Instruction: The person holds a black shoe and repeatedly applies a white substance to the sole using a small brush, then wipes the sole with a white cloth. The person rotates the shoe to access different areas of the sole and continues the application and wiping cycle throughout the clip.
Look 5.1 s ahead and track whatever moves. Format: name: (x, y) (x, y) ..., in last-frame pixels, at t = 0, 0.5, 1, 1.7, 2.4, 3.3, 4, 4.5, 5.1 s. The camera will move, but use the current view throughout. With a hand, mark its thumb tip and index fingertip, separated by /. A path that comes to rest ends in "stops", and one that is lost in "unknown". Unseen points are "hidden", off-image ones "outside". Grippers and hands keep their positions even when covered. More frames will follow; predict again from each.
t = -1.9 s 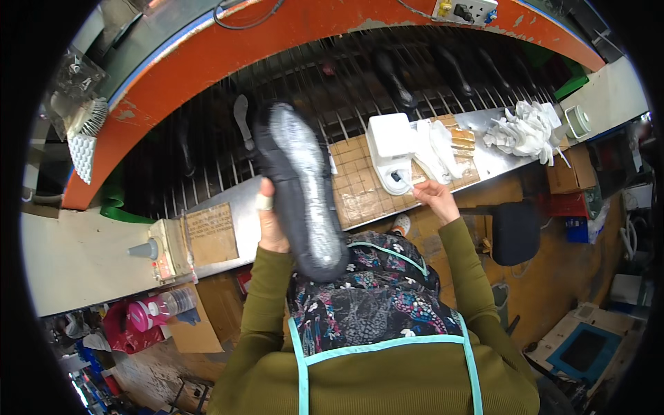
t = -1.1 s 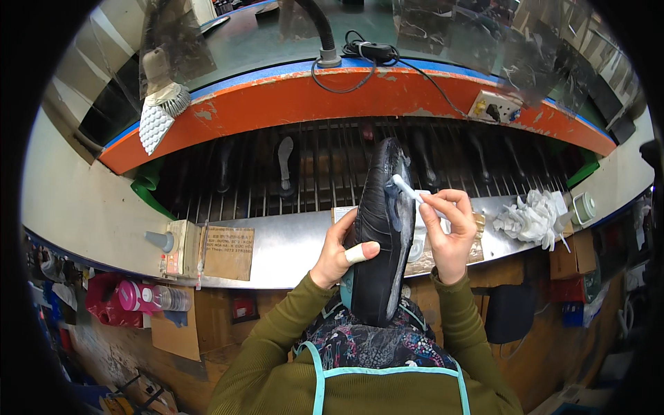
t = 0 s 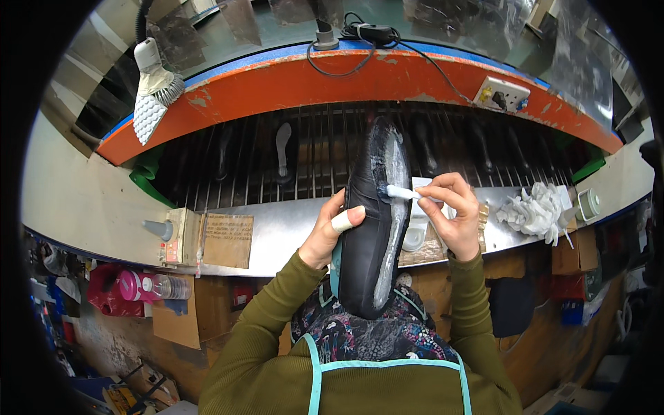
black shoe on teal last: (375, 218) (376, 222) (370, 223) (364, 214) (359, 203) (359, 210) (366, 237) (382, 261) (404, 278)
small white brush: (411, 194) (410, 225) (408, 243) (399, 212) (399, 240) (401, 257) (392, 245) (388, 239) (389, 245)
left hand: (363, 210)/(372, 191) (360, 208)/(372, 197) (351, 208)/(362, 199) (354, 211)/(356, 194) (348, 194)/(350, 179) (346, 178)/(355, 181) (365, 200)/(390, 211) (382, 266)/(400, 291) (397, 268)/(414, 299)
right hand: (422, 201)/(420, 190) (422, 229)/(422, 218) (415, 251)/(414, 242) (408, 222)/(410, 210) (407, 246)/(406, 237) (409, 262)/(408, 253) (401, 244)/(397, 236) (393, 238)/(386, 228) (393, 238)/(385, 231)

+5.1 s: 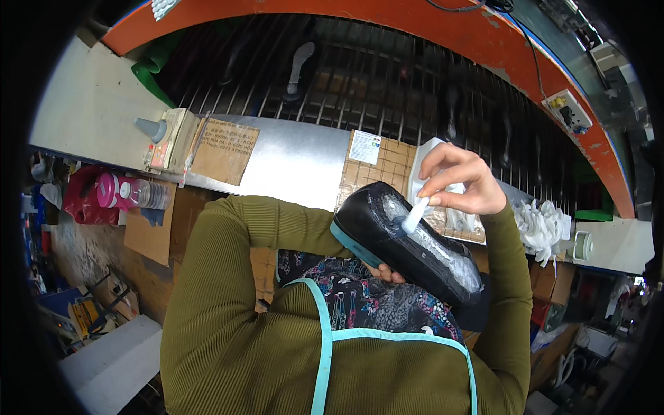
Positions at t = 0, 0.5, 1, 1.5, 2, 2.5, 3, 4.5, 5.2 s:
black shoe on teal last: (409, 243) (410, 250) (417, 236) (350, 143) (372, 151) (409, 167) (404, 150) (355, 91) (379, 77)
small white brush: (420, 207) (435, 218) (436, 218) (434, 223) (427, 219) (454, 144) (447, 146) (465, 115) (463, 158)
left hand: (407, 231)/(411, 267) (409, 232)/(409, 272) (407, 229)/(405, 273) (314, 112)/(357, 123) (332, 121)/(364, 129) (370, 135)/(399, 153) (369, 119)/(403, 136) (333, 105)/(344, 102) (358, 146)/(373, 158)
right hand: (427, 202)/(421, 191) (442, 216)/(436, 206) (446, 215)/(440, 207) (439, 230)/(441, 228) (434, 223)/(432, 227) (461, 165)/(468, 156) (458, 164)/(466, 154) (462, 120)/(463, 132) (457, 106)/(456, 109)

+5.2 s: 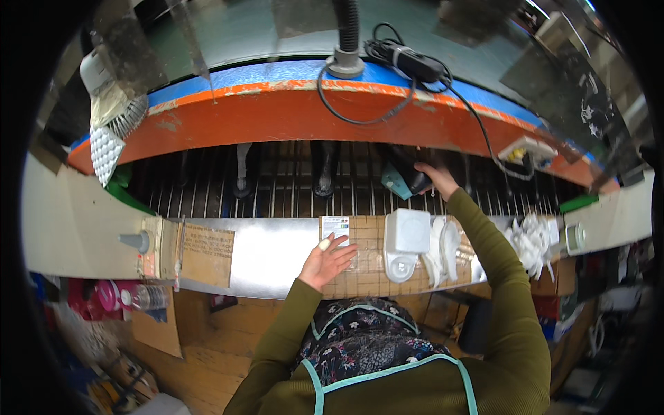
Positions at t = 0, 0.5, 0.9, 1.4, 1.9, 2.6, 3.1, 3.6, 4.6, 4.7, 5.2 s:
black shoe on teal last: (407, 171) (320, 296) (282, 273) (290, 320) (380, 312) (422, 319) (419, 316) (414, 309) (394, 298) (394, 298) (394, 287)
small white brush: (431, 218) (431, 268) (414, 270) (409, 267) (432, 267) (452, 254) (460, 235) (446, 266) (422, 320) (422, 312) (431, 276)
left hand: (328, 234)/(346, 237) (293, 318)/(329, 276) (277, 330)/(258, 243) (323, 335)/(268, 285) (364, 292)/(353, 280) (402, 291)/(412, 298) (400, 291)/(407, 297) (395, 285)/(403, 289) (378, 272)/(389, 276) (377, 274)/(388, 277) (383, 269)/(392, 276)
right hand: (416, 165)/(416, 165) (431, 279)/(419, 280) (420, 276)/(422, 274) (419, 268)/(419, 270) (440, 280)/(446, 273) (457, 268)/(464, 257) (470, 246)/(477, 237) (455, 274)/(461, 264) (430, 325)/(430, 316) (429, 320)/(431, 311) (443, 287)/(448, 278)

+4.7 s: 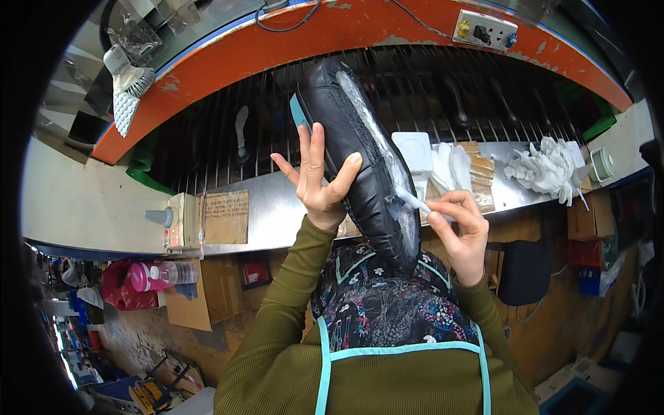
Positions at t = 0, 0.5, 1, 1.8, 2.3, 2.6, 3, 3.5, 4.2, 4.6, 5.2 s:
black shoe on teal last: (361, 166) (361, 156) (356, 156) (353, 161) (347, 161) (343, 161) (346, 169) (350, 164) (358, 163) (372, 168) (380, 174)
small white brush: (418, 204) (412, 155) (412, 190) (411, 208) (396, 175) (399, 194) (403, 207) (397, 175) (414, 191) (417, 171) (409, 161)
left hand: (357, 164)/(362, 157) (363, 160)/(368, 158) (353, 153)/(359, 147) (336, 158)/(344, 133) unknown
right hand: (429, 215)/(428, 202) (431, 168)/(431, 154) (424, 197)/(422, 184) (423, 222)/(421, 211) (411, 186)/(410, 176) (411, 200)/(407, 191) (414, 218)/(409, 209) (415, 187)/(412, 178) (422, 196)/(419, 186) (424, 177)/(420, 166) (413, 168)/(409, 157)

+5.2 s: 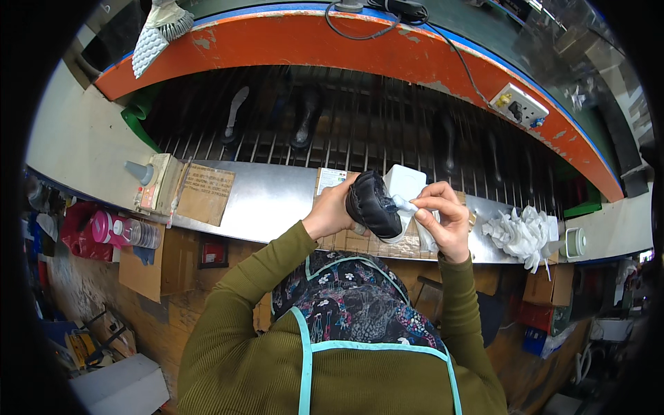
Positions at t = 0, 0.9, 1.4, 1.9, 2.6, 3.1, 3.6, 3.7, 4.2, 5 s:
black shoe on teal last: (373, 205) (375, 220) (366, 233) (365, 228) (313, 220) (272, 213) (269, 208) (290, 206) (381, 185) (386, 184)
small white brush: (411, 206) (451, 200) (425, 187) (443, 181) (426, 242) (405, 233) (404, 246) (401, 251) (413, 209) (440, 140)
left hand: (363, 229)/(368, 179) (365, 264)/(379, 217) (354, 264)/(366, 209) (360, 272)/(377, 229) (313, 264)/(323, 224) (205, 223)/(280, 145) (253, 195)/(286, 184) (245, 187)/(298, 181) (362, 201)/(377, 166) (378, 219)/(380, 165)
right hand: (412, 213)/(412, 202) (443, 210)/(430, 209) (428, 193)/(400, 191) (440, 187)/(407, 191) (430, 252)/(416, 257) (411, 239)/(414, 237) (409, 248)/(404, 254) (404, 251)/(400, 256) (422, 223)/(427, 212) (445, 158)/(453, 147)

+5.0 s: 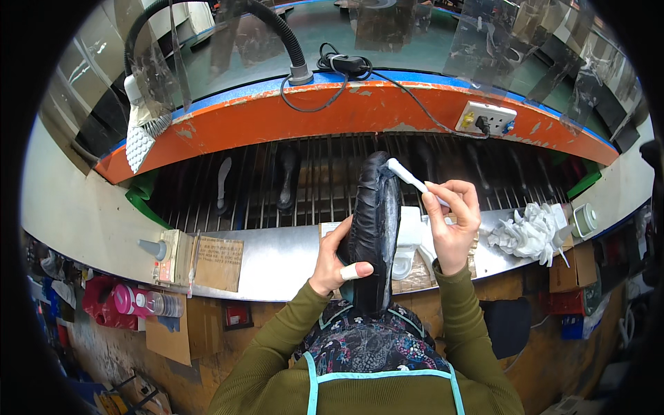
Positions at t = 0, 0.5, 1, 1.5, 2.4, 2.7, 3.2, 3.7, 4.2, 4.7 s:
black shoe on teal last: (375, 233) (372, 230) (367, 241) (367, 247) (358, 256) (362, 261) (347, 253) (344, 250) (336, 243) (335, 238)
small white brush: (414, 181) (407, 203) (400, 220) (401, 246) (393, 258) (390, 244) (383, 274) (372, 240) (373, 247) (379, 271)
left hand: (372, 268)/(367, 216) (367, 247)/(368, 208) (356, 235)/(365, 217) (355, 234)/(368, 224) (340, 233)/(362, 234) (337, 235)/(365, 232) (325, 232)/(344, 229) (330, 236)/(337, 226) (326, 229)/(331, 217) (322, 219)/(328, 211)
right hand: (422, 196)/(428, 184) (416, 211)/(419, 200) (412, 227)/(415, 217) (415, 249)/(417, 239) (407, 253)/(408, 243) (405, 248)/(404, 240) (396, 285)/(395, 278) (385, 252)/(388, 242) (383, 252)/(381, 243) (388, 276)/(386, 267)

